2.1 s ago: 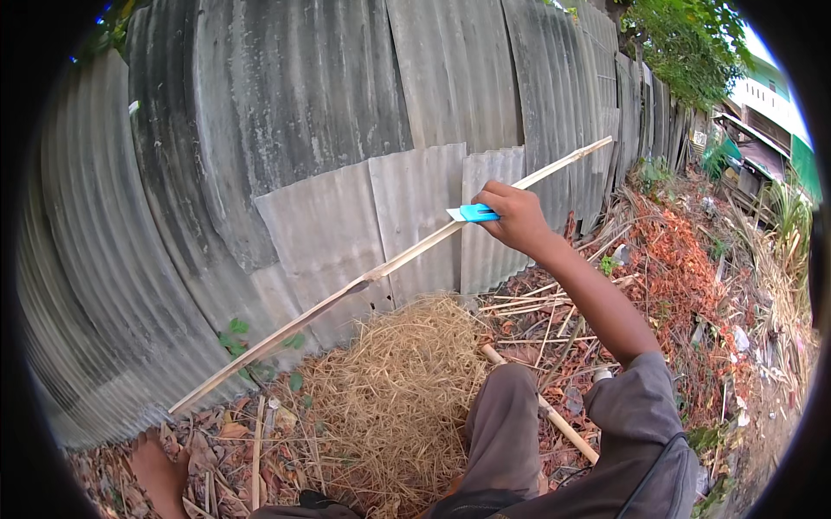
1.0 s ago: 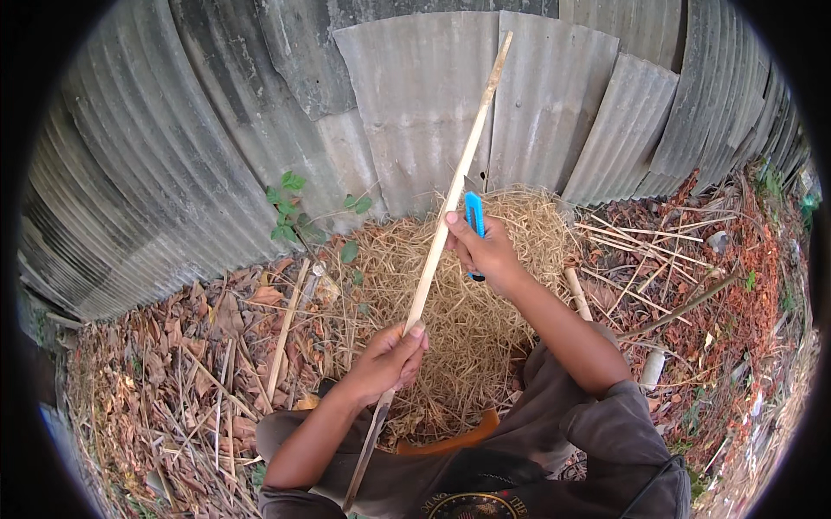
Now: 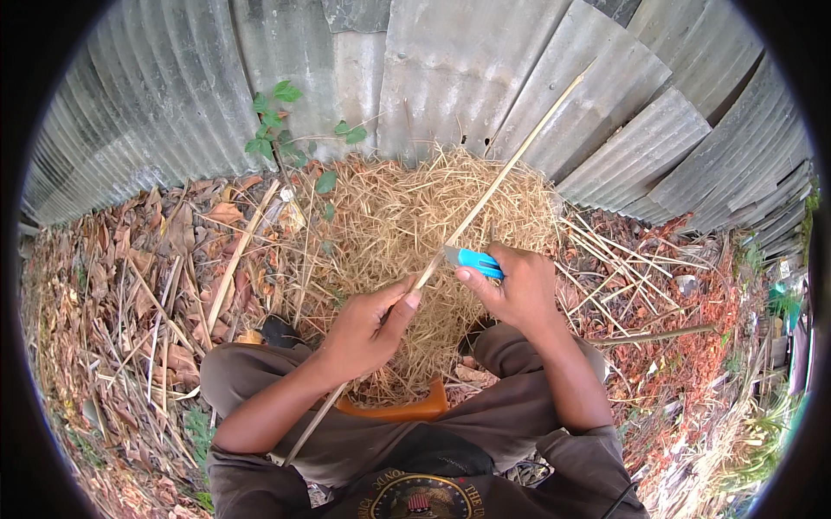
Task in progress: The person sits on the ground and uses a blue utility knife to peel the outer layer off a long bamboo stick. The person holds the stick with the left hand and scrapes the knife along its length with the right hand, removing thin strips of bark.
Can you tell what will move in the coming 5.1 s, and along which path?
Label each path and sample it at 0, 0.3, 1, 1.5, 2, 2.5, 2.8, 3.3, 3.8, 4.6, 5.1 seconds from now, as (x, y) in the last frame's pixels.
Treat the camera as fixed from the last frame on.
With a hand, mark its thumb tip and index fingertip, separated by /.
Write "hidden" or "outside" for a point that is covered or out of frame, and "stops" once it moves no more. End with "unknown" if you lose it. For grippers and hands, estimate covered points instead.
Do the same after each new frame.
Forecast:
long bamboo stick: (432, 267) (433, 262) (417, 274) (468, 314) (484, 334) (492, 292) (485, 307) (464, 312) (432, 319) (431, 291) (437, 318)
blue utility knife: (478, 262) (473, 258) (460, 247) (517, 240) (603, 247) (494, 326) (538, 241) (520, 224) (604, 230) (450, 323) (497, 219)
left hand: (413, 301)/(419, 274) (409, 307)/(416, 280) (397, 320)/(404, 293) (421, 413)/(423, 391) (407, 466)/(404, 445) (454, 399)/(452, 371) (436, 423)/(432, 402) (416, 440)/(411, 416) (364, 471)/(364, 460) (406, 411)/(397, 388) (399, 449)/(393, 426)
right hand: (454, 275)/(495, 274) (447, 269)/(487, 271) (434, 266)/(481, 243) (498, 248)/(531, 253) (599, 233)/(597, 264) (484, 355)/(517, 323) (522, 256)/(541, 265) (500, 238)/(530, 240) (606, 216)/(604, 241) (437, 357)/(490, 313) (475, 232)/(511, 245)

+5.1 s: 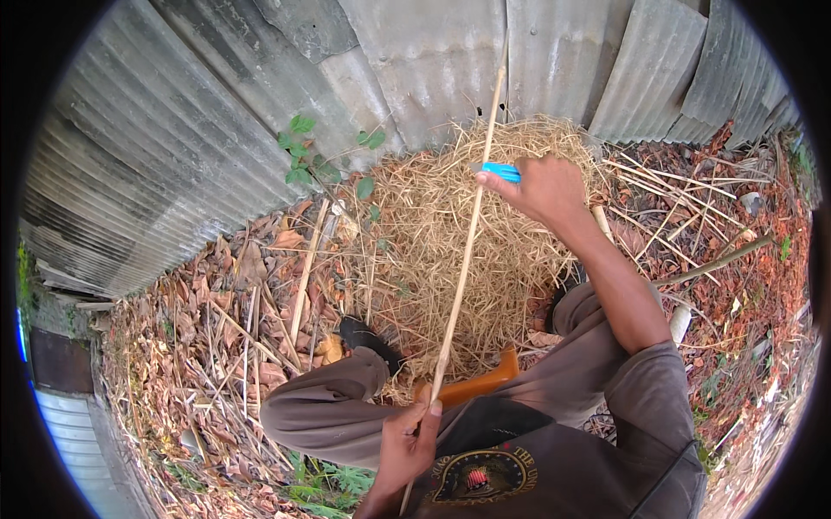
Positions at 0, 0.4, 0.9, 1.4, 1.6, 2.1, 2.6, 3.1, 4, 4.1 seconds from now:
long bamboo stick: (462, 279) (446, 278) (457, 280) (472, 299) (483, 305) (516, 296) (516, 301) (507, 280) (389, 279) (381, 275)
blue utility knife: (500, 173) (455, 299) (489, 217) (520, 186) (542, 159) (584, 151) (590, 160) (572, 133) (580, 146) (527, 192)
left hand: (438, 409)/(435, 387) (429, 388)/(430, 364) (437, 398)/(433, 375) (442, 428)/(438, 403) (441, 442)/(439, 418) (434, 465)/(436, 449) (430, 469)/(429, 459) (440, 464)/(439, 465) (397, 422)/(400, 404) (388, 395)/(392, 373)
right hand: (477, 190)/(528, 194) (441, 329)/(491, 293) (469, 233)/(521, 227) (496, 198)/(536, 203) (515, 171)/(553, 177) (571, 152)/(599, 155) (577, 163)/(602, 166) (554, 125)/(567, 136) (573, 159)/(582, 168) (511, 204)/(526, 198)

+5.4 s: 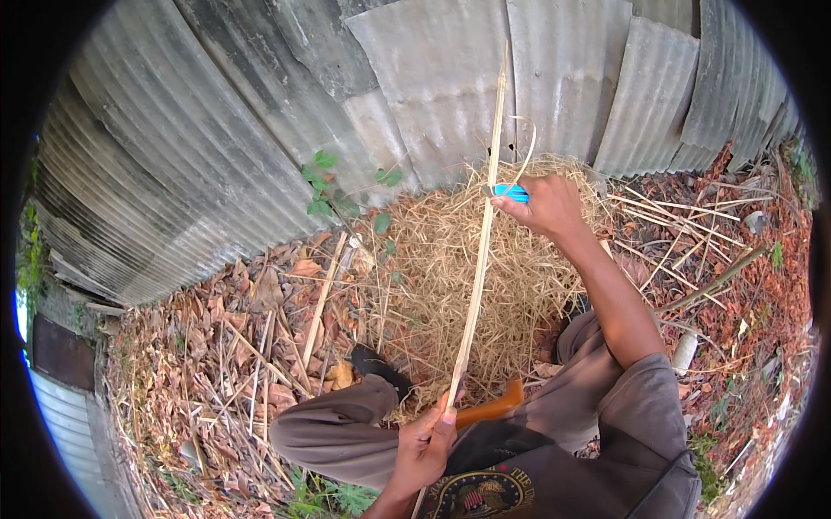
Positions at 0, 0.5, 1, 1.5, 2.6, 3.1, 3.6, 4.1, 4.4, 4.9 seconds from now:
long bamboo stick: (478, 285) (520, 289) (492, 351) (425, 302) (499, 342) (444, 332) (423, 318) (476, 291) (440, 269) (418, 240)
blue utility knife: (509, 193) (567, 149) (613, 204) (534, 238) (582, 179) (493, 348) (460, 359) (535, 163) (474, 338) (445, 260)
left hand: (454, 413)/(459, 388) (455, 465)/(458, 461) (434, 473)/(423, 475) (405, 413)/(433, 406) (447, 463)/(471, 466) (417, 432)/(449, 438) (410, 432)/(435, 436) (439, 445)/(462, 438) (423, 403)/(444, 410) (404, 379)/(426, 390)
right hand: (494, 200)/(531, 199) (547, 162)/(575, 170) (598, 209)/(623, 211) (516, 243)/(543, 251) (557, 179)/(598, 195) (473, 372)/(518, 347) (441, 388)/(486, 345) (503, 166)/(543, 182) (456, 352)/(501, 325) (441, 286)/(485, 246)

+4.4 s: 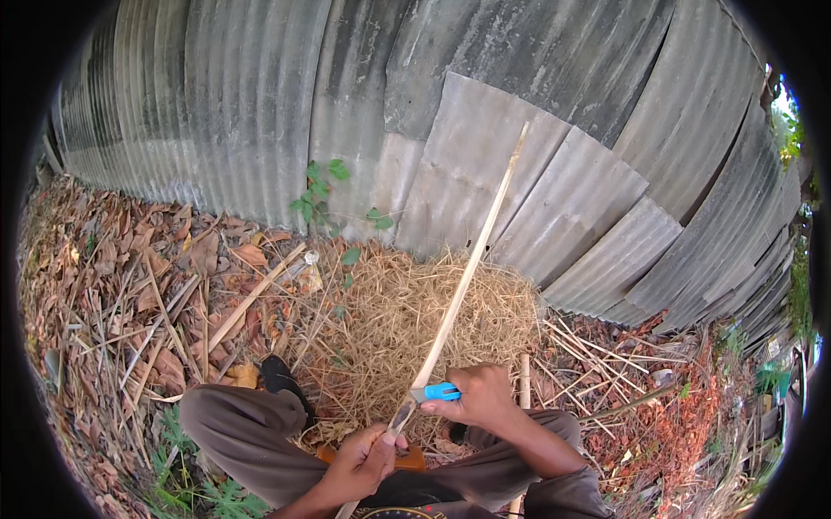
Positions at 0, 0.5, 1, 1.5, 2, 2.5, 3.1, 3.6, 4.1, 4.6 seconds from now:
long bamboo stick: (447, 324) (440, 293) (457, 329) (494, 347) (396, 333) (432, 310) (451, 335) (451, 338) (478, 389) (419, 366)
blue utility knife: (440, 392) (446, 319) (479, 319) (556, 270) (547, 302) (432, 351) (497, 277) (481, 303) (550, 282) (553, 297)
left hand: (391, 435)/(403, 447) (390, 408)/(400, 424) (409, 429)/(416, 444) (408, 474)/(410, 481) (349, 453)/(359, 466) (387, 411)/(394, 425) (401, 430)/(410, 446) (397, 438)/(410, 455) (402, 499)/(402, 508) (369, 463)/(369, 476)
right hand: (424, 399)/(464, 388) (436, 338)/(478, 321) (460, 337)/(493, 328) (552, 267)/(559, 283) (538, 290)/(540, 321) (416, 377)/(458, 356) (480, 276)/(494, 294) (468, 309)/(487, 315) (541, 281)/(551, 295) (548, 281)/(541, 311)

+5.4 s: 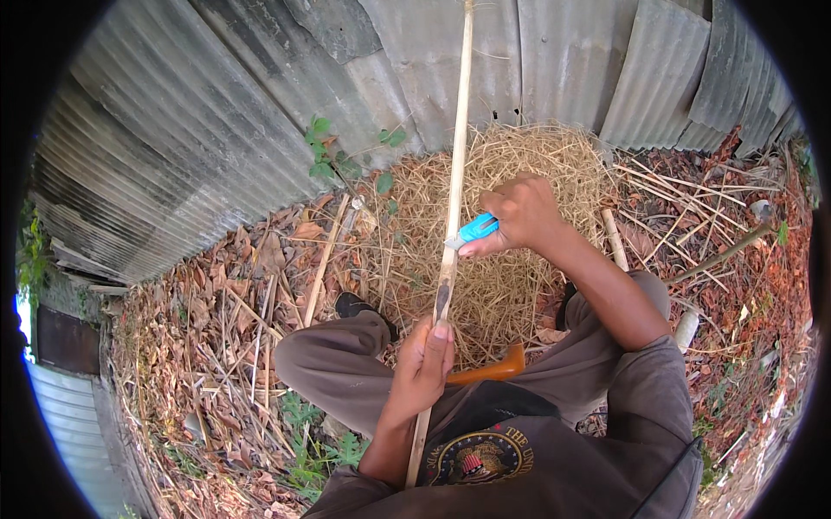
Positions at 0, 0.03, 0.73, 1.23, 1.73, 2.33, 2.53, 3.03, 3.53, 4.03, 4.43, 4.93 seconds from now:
long bamboo stick: (451, 249) (449, 250) (482, 243) (482, 265) (443, 270) (436, 245) (441, 241) (457, 233) (461, 233) (516, 271) (441, 298) (458, 244)
blue utility knife: (476, 230) (475, 229) (528, 169) (522, 152) (469, 275) (462, 245) (468, 226) (483, 219) (494, 166) (576, 126) (624, 145) (515, 128)
left hand: (438, 327)/(448, 344) (439, 326)/(449, 340) (446, 376)/(457, 389) (451, 375)/(467, 384) (420, 363)/(441, 380) (413, 354)/(431, 373) (416, 354)/(435, 371) (431, 366)/(439, 387) (437, 381)/(443, 401) (447, 427)/(460, 426) (412, 441)/(412, 440) (418, 409)/(431, 410)
right hand: (461, 263)/(502, 219) (461, 261)/(502, 217) (506, 176)/(546, 191) (499, 158)/(538, 174) (454, 297)/(495, 267) (448, 277)/(493, 243) (455, 249)/(496, 217) (465, 232)/(510, 225) (477, 174)/(516, 167) (561, 130)/(588, 134) (611, 133)/(628, 163) (499, 129)/(533, 152)

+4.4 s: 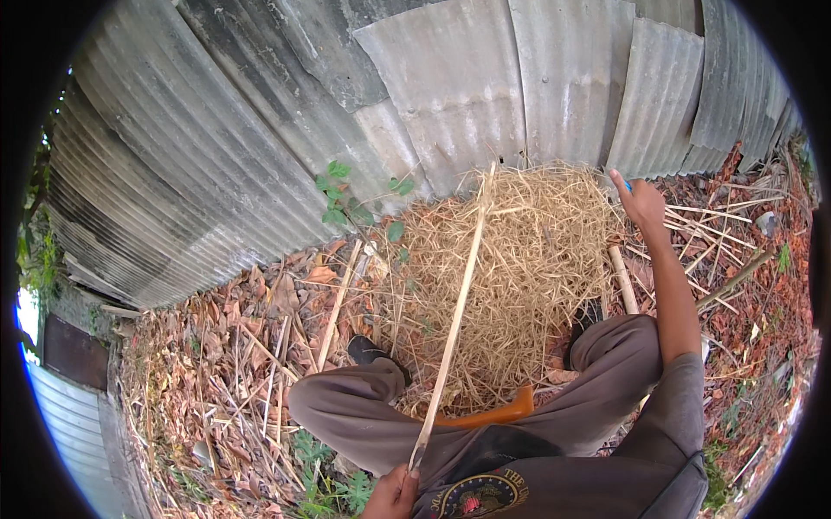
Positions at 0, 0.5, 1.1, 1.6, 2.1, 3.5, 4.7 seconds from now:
long bamboo stick: (449, 348) (465, 298) (525, 328) (448, 294) (433, 288) (449, 280) (505, 317)
blue utility knife: (626, 184) (518, 179) (605, 178) (505, 255) (457, 296) (475, 256) (571, 180)
left hand: (420, 481)/(421, 480) (426, 453)/(438, 453) (438, 476)/(443, 487) (421, 400)/(445, 411) (426, 371)/(440, 386) (439, 383)/(449, 398) (423, 472)/(433, 477)
right hand: (612, 174)/(631, 202) (502, 182)/(536, 201) (593, 166)/(617, 186) (487, 269)/(520, 267) (445, 327)/(487, 286) (459, 275)/(502, 251) (559, 187)/(585, 180)

